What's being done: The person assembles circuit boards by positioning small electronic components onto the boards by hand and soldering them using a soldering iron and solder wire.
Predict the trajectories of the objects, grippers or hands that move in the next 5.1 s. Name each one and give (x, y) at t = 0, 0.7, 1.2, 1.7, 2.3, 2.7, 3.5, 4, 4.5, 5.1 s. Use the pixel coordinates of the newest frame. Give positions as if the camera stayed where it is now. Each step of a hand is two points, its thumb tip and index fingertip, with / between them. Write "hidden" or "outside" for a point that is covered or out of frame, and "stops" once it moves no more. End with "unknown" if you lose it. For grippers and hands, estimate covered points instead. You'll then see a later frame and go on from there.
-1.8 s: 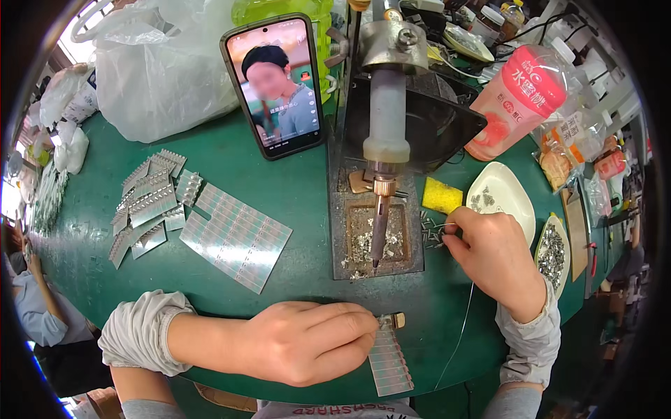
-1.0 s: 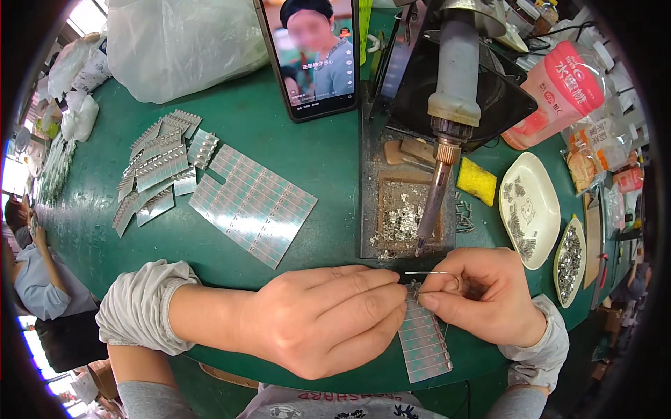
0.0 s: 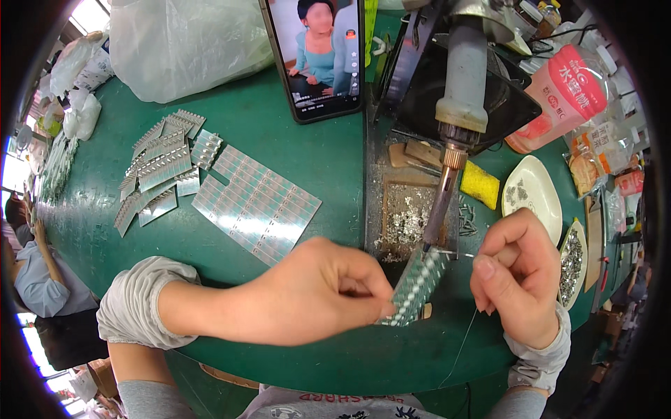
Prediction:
green and silver circuit board strip: (416, 287) (417, 220) (421, 226) (427, 344) (429, 357) (422, 335) (422, 334) (426, 340) (429, 339) (417, 235)
thin solder wire: (474, 315) (462, 312) (460, 314) (441, 326) (424, 293) (437, 319) (447, 282) (441, 274) (443, 311) (467, 314)
left hand: (383, 313)/(384, 308) (389, 261)/(389, 254) (396, 265)/(393, 261) (376, 335)/(383, 325) (386, 335)/(395, 332) (380, 328)/(386, 321) (381, 323)/(384, 318) (380, 324)/(383, 317) (378, 328)/(383, 323) (394, 261)/(388, 255)
right hand: (474, 263)/(482, 251) (461, 267)/(476, 254) (462, 267)/(476, 252) (433, 309)/(435, 293) (424, 321)/(424, 306) (441, 300)/(441, 283) (419, 309)/(424, 290) (410, 318)/(427, 301) (461, 258)/(463, 248) (455, 271)/(474, 261)

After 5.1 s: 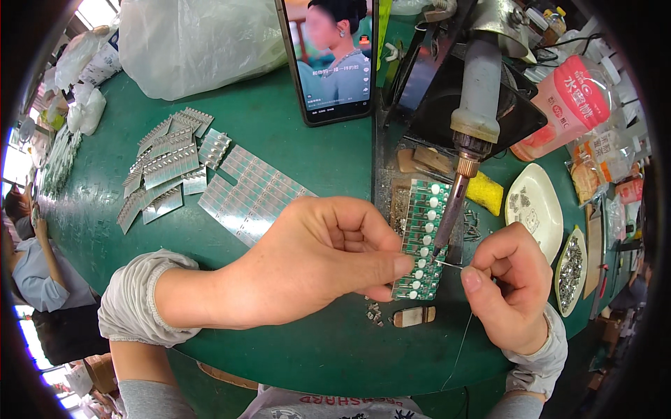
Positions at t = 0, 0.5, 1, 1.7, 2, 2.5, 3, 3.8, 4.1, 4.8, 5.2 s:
green and silver circuit board strip: (424, 240) (426, 237) (427, 243) (431, 332) (435, 340) (428, 334) (427, 334) (426, 333) (419, 294) (426, 249) (428, 242)
thin solder wire: (470, 317) (464, 316) (464, 315) (499, 316) (493, 321) (473, 327) (451, 291) (449, 289) (481, 316) (462, 314) (463, 308)
left hand: (400, 265)/(394, 259) (401, 265)/(396, 257) (403, 269)/(398, 260) (387, 338)/(397, 332) (385, 330)/(404, 322) (387, 320)/(388, 317) unknown
right hand: (459, 275)/(477, 266) (457, 272)/(473, 262) (458, 268)/(473, 258) (488, 246)/(494, 243) (490, 249)/(495, 250) (453, 294)/(456, 277) (434, 316)/(434, 302) (445, 309)/(447, 285) (481, 268)/(493, 255) (454, 274)/(470, 264) (456, 264)/(471, 254)

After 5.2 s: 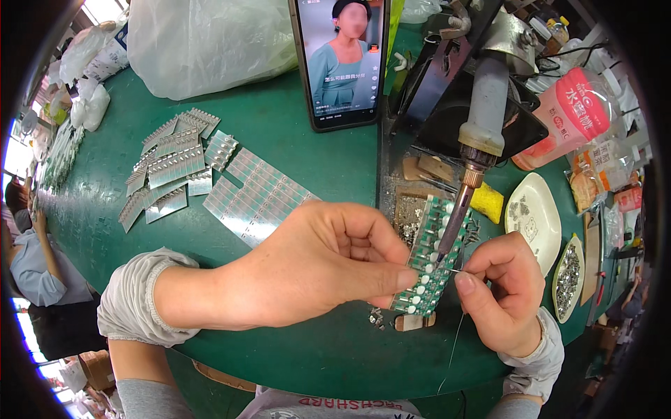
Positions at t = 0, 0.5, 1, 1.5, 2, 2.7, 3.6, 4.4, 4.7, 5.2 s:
green and silver circuit board strip: (430, 256) (419, 331) (418, 336) (418, 330) (414, 321) (413, 323) (414, 347) (415, 303) (420, 278) (423, 274)
thin solder wire: (461, 318) (442, 353) (439, 354) (439, 354) (438, 353) (435, 351) (436, 361) (470, 331) (462, 331) (459, 326)
left hand: (403, 280)/(402, 271) (386, 336)/(387, 331) (381, 333)/(383, 327) (387, 332)/(397, 330) (385, 333)/(389, 327) (385, 333)/(389, 324) (383, 346)/(385, 340) (393, 320)/(389, 315) (406, 283)/(395, 279) (410, 280)/(397, 272)
right hand: (456, 277)/(471, 267) (432, 318)/(430, 305) (425, 326)/(428, 310) (431, 321)/(436, 308) (433, 315)/(440, 306) (429, 318)/(433, 308) (417, 339)/(434, 323) (466, 284)/(476, 276) (451, 289)/(467, 282) (456, 283)/(472, 274)

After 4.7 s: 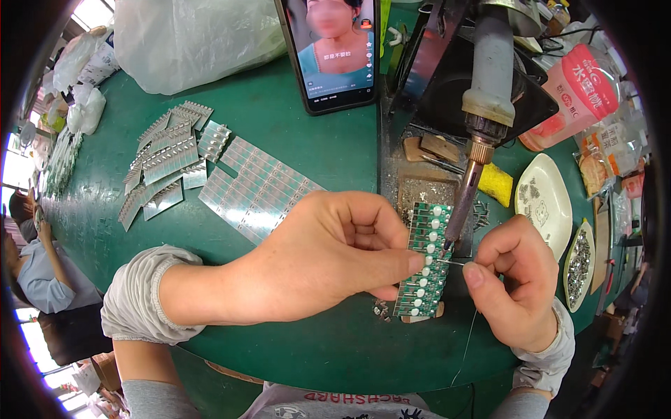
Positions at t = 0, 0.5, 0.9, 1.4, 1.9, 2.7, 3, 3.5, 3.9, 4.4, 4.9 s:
green and silver circuit board strip: (428, 260) (431, 254) (429, 264) (418, 327) (415, 323) (420, 324) (421, 314) (421, 306) (419, 307) (415, 279) (429, 267)
thin solder wire: (474, 317) (471, 312) (473, 310) (454, 323) (451, 341) (447, 353) (451, 326) (449, 342) (452, 354) (476, 314) (472, 310)
left hand: (413, 265)/(401, 261) (417, 261)/(402, 252) (416, 273)/(402, 264) (387, 340)/(387, 336) (387, 352)/(382, 338) (385, 350)/(386, 342) (386, 338)/(383, 335) (388, 334)/(388, 329) (388, 347)/(389, 336) (396, 286)/(396, 277) (409, 274)/(401, 261)
right hand: (462, 271)/(479, 263) (467, 264)/(484, 254) (469, 259)/(486, 251) (450, 297)/(454, 286) (446, 315)/(445, 298) (447, 318)/(456, 303) (455, 307)/(462, 295) (441, 321)/(444, 307) (430, 337)/(447, 316) (473, 260)/(488, 254) (469, 264)/(487, 254)

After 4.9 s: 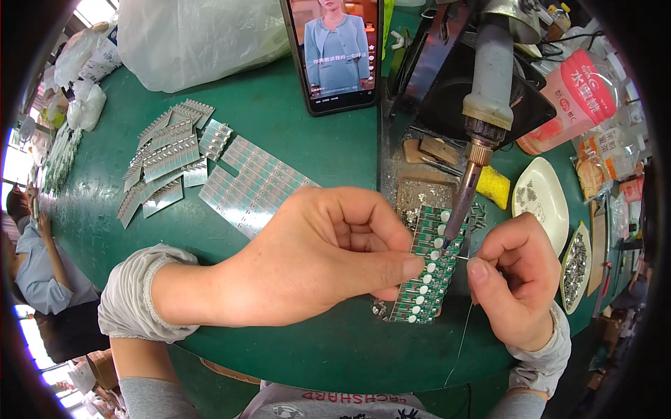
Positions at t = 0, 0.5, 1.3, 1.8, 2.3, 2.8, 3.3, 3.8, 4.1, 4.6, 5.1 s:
green and silver circuit board strip: (428, 265) (427, 268) (428, 262) (419, 290) (424, 316) (420, 297) (413, 293) (428, 303) (412, 271) (419, 268) (421, 268)
thin solder wire: (470, 309) (470, 308) (467, 308) (522, 285) (483, 292) (479, 327) (475, 328) (473, 313) (472, 317) (467, 313) (466, 312)
left hand: (408, 272)/(400, 259) (404, 276)/(400, 260) (406, 269)/(398, 255) (397, 299)/(397, 289) (385, 326)/(385, 330) (387, 325)/(388, 324) (387, 326)/(384, 325) (390, 303)/(396, 300) (399, 266)/(397, 256) (405, 265)/(403, 253) (405, 264)/(403, 254)
right hand: (467, 263)/(485, 254) (469, 258)/(486, 248) (464, 264)/(479, 254) (547, 192)/(551, 190) (487, 246)/(484, 231) (448, 307)/(453, 298) (439, 313)/(446, 303) (473, 277)/(488, 261) (463, 271)/(479, 259) (465, 266)/(481, 254) (464, 266)/(478, 254)

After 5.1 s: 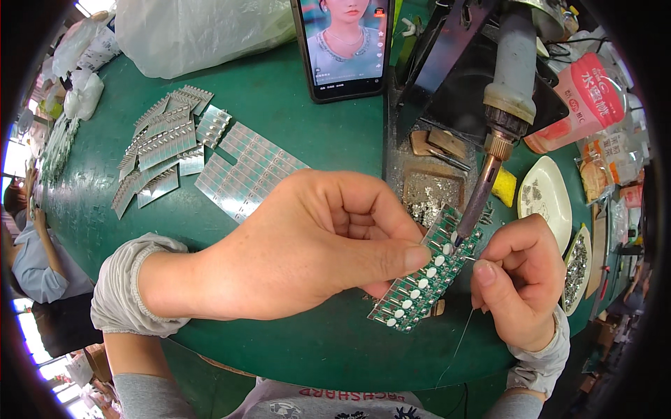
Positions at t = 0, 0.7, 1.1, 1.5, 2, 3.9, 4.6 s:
green and silver circuit board strip: (428, 268) (431, 307) (413, 288) (404, 284) (403, 291) hidden (408, 322)
thin solder wire: (471, 314) (492, 295) (488, 295) (476, 299) (457, 326) (476, 311) (514, 299)
left hand: (411, 264)/(408, 252) (392, 312)/(400, 310) (388, 315)/(390, 315) (390, 317)/(422, 321) (400, 334)/(407, 329) unknown
right hand: (470, 266)/(485, 253) (498, 234)/(502, 226) (493, 234)/(498, 230) (476, 258)/(480, 246) (433, 319)/(439, 309) (474, 271)/(492, 254) (507, 225)/(513, 218)

